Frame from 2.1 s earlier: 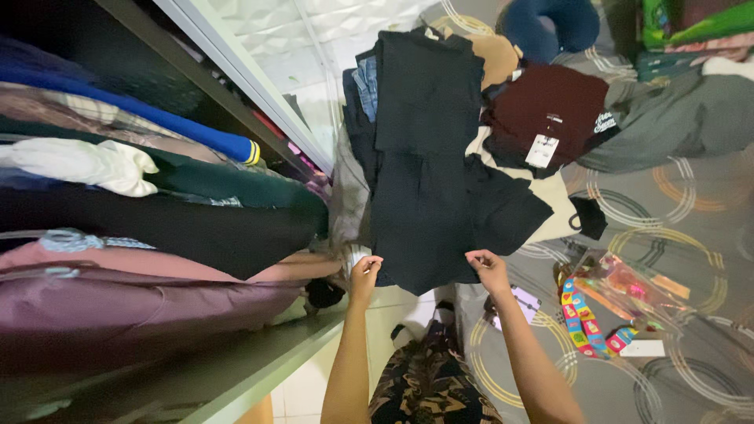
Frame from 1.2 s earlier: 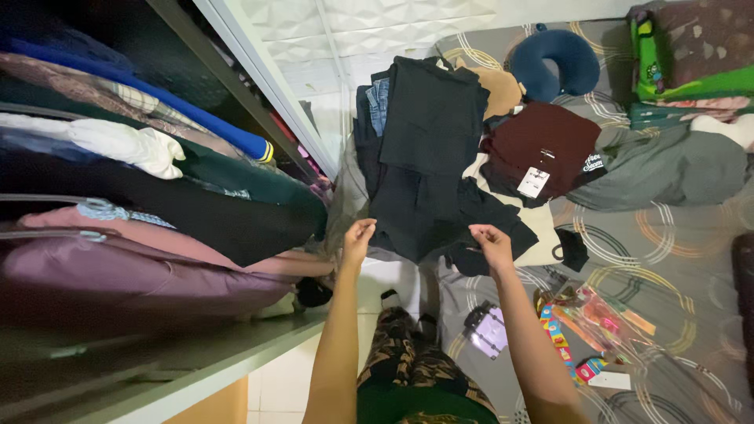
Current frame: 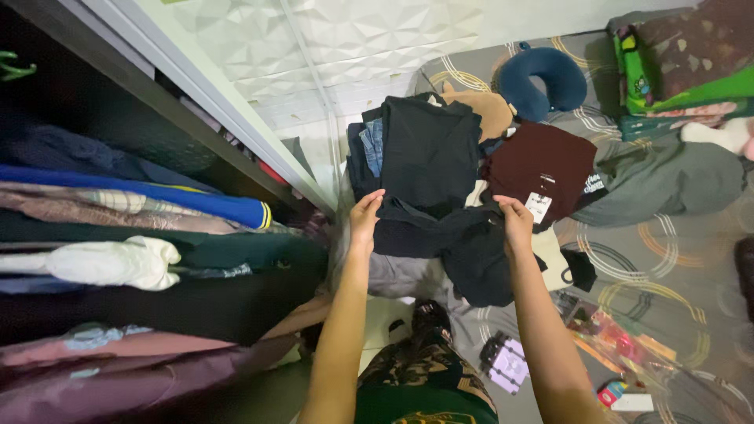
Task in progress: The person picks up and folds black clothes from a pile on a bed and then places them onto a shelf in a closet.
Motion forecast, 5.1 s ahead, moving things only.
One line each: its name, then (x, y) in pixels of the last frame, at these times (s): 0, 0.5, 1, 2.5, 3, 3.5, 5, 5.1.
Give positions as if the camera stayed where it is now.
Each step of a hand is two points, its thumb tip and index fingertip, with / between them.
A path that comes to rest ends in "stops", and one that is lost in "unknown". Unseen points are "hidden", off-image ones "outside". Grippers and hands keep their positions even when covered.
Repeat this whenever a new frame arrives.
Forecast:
black T-shirt: (430, 177) (432, 166) (432, 156) (429, 163) (429, 157) stops
left hand: (379, 199)/(383, 192) (382, 152)/(384, 146) (384, 129)/(385, 123) (378, 126)/(376, 124) (392, 117)/(383, 108) (386, 110)/(380, 109) (389, 126)/(377, 117) (390, 133)/(376, 123)
right hand: (502, 203)/(496, 197) (495, 154)/(487, 151) (488, 135)/(482, 132) (474, 125)/(467, 124) (462, 126)/(464, 120) (466, 115)/(470, 119) (447, 136)/(450, 127) (443, 139)/(447, 130)

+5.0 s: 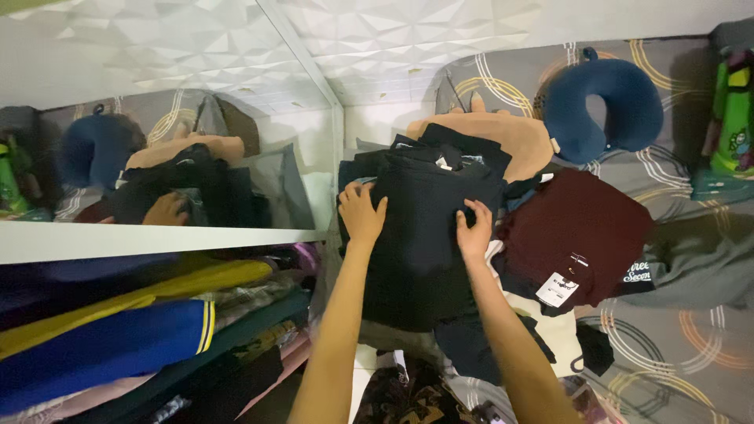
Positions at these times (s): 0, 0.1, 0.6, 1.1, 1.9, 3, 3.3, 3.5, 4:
black T-shirt: (424, 238) (424, 240) (424, 243) (426, 245) (431, 245) (439, 262) (429, 265) (425, 272) (400, 289)
left hand: (384, 199)/(370, 185) (384, 208)/(367, 193) (389, 227)/(370, 222) (389, 238)/(367, 230) (398, 247)/(384, 222) (414, 265)/(420, 247) (412, 261)/(416, 245) (408, 264)/(412, 247) (387, 269)/(391, 251)
right hand: (461, 213)/(466, 202) (454, 218)/(462, 206) (434, 234)/(445, 218) (421, 244)/(433, 226) (407, 241)/(417, 225) (439, 252)/(446, 251) (433, 272)/(441, 258) (428, 281)/(439, 266) (406, 313)/(407, 296)

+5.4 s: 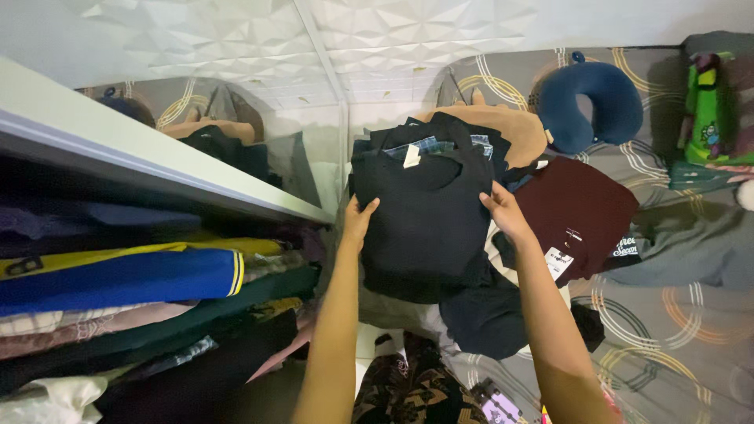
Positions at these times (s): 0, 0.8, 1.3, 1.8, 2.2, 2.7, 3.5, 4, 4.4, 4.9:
black T-shirt: (424, 221) (425, 207) (423, 216) (422, 237) (423, 252) (427, 248) (426, 244) (424, 249) (418, 261) (393, 271)
left hand: (377, 200)/(371, 187) (376, 170)/(369, 162) (373, 187)/(369, 178) (358, 236)/(371, 225) (359, 254)/(372, 248) (386, 262)/(385, 252) (395, 253)/(383, 243) (386, 263)/(377, 255) (372, 279)/(360, 262) (340, 307)/(323, 288)
right hand: (481, 195)/(475, 186) (472, 162)/(475, 146) (491, 177)/(489, 162) (486, 228)/(486, 219) (483, 268)/(480, 259) (486, 284)/(477, 264) (451, 268)/(469, 253) (464, 263)/(470, 251) (461, 273)/(470, 260) (450, 276)/(470, 259)

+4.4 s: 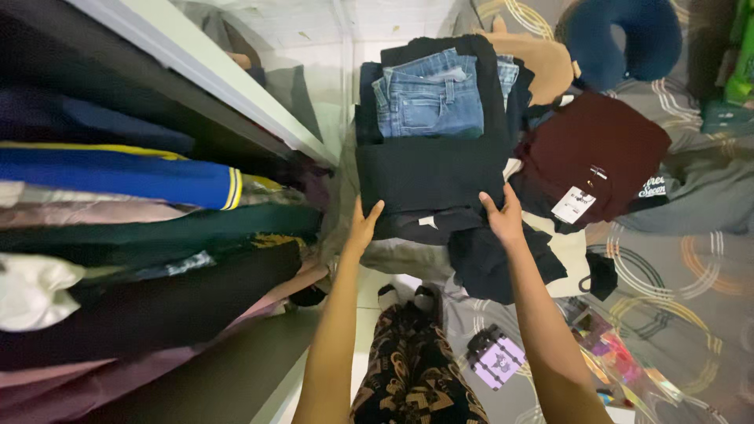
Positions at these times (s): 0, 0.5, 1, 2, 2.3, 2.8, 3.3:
black T-shirt: (432, 183) (406, 183) (353, 194) (200, 256) (135, 274) outside outside
left hand: (381, 201)/(366, 190) (346, 221)/(327, 208) (294, 245)/(269, 232) (144, 353)/(136, 316) (88, 388)/(77, 345) outside outside
right hand: (481, 193)/(490, 181) (471, 187)/(494, 171) (436, 182)/(448, 165) (311, 221)/(313, 189) (259, 216)/(263, 179) (70, 118)/(63, 60) outside

